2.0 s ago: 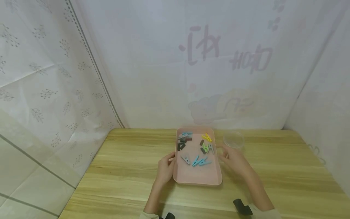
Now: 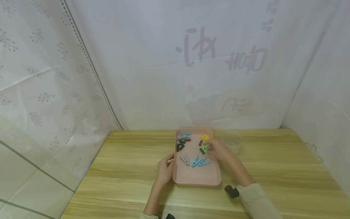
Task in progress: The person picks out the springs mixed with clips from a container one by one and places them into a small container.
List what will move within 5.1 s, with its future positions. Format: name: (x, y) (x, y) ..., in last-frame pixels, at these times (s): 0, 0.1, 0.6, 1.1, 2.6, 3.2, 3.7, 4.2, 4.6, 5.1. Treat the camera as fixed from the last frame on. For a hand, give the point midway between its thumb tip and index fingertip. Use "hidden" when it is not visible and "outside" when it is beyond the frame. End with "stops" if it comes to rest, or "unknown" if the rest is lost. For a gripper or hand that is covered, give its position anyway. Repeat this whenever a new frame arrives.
dark green spring: (202, 151) (202, 151) (202, 151) (202, 151) (201, 149) (201, 147) (202, 146) (204, 145) (206, 145) (208, 144)

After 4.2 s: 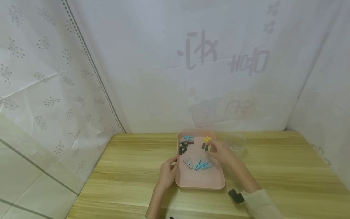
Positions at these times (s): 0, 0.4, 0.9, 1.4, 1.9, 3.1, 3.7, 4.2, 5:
dark green spring: (207, 148) (208, 148) (211, 147) (216, 146) (221, 145) (229, 145) (233, 144) (235, 144) (239, 144)
right hand: (213, 150) (214, 149) (218, 149) (222, 147) (227, 147) (236, 146) (240, 146) (243, 146) (246, 146)

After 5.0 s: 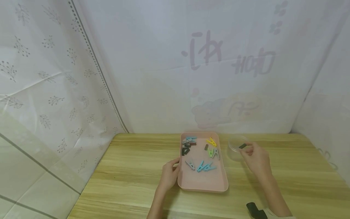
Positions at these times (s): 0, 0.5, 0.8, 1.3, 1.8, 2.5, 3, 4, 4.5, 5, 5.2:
right hand: (250, 148) (251, 147) (252, 147) (252, 147) (252, 147) (251, 146) (249, 144) (240, 141) (236, 140) (230, 140) (229, 140)

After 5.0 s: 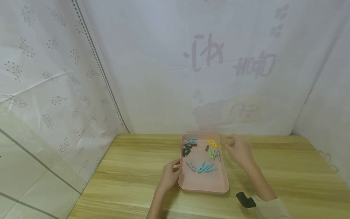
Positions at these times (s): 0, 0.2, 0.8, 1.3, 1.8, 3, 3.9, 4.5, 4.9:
right hand: (231, 141) (229, 141) (223, 140) (219, 142) (217, 143) (216, 150) (216, 150) (215, 151) (213, 150)

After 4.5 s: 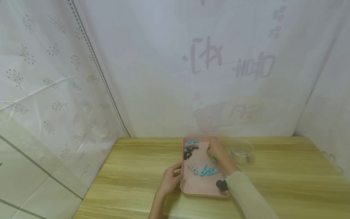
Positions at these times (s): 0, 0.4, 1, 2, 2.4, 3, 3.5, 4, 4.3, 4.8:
right hand: (217, 153) (214, 152) (212, 150) (211, 147) (212, 147) (214, 146) (215, 148) (217, 147) (218, 146) (220, 147)

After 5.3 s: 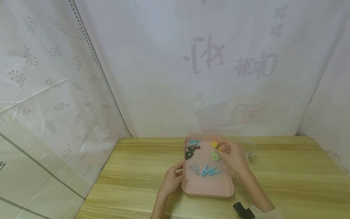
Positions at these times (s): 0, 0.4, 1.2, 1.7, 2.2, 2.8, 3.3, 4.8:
brown spring: (218, 147) (221, 146) (229, 147) (234, 148) (238, 148) (241, 148) (245, 148) (249, 148)
right hand: (224, 147) (227, 148) (235, 148) (240, 149) (243, 150) (248, 151) (252, 150) (257, 150)

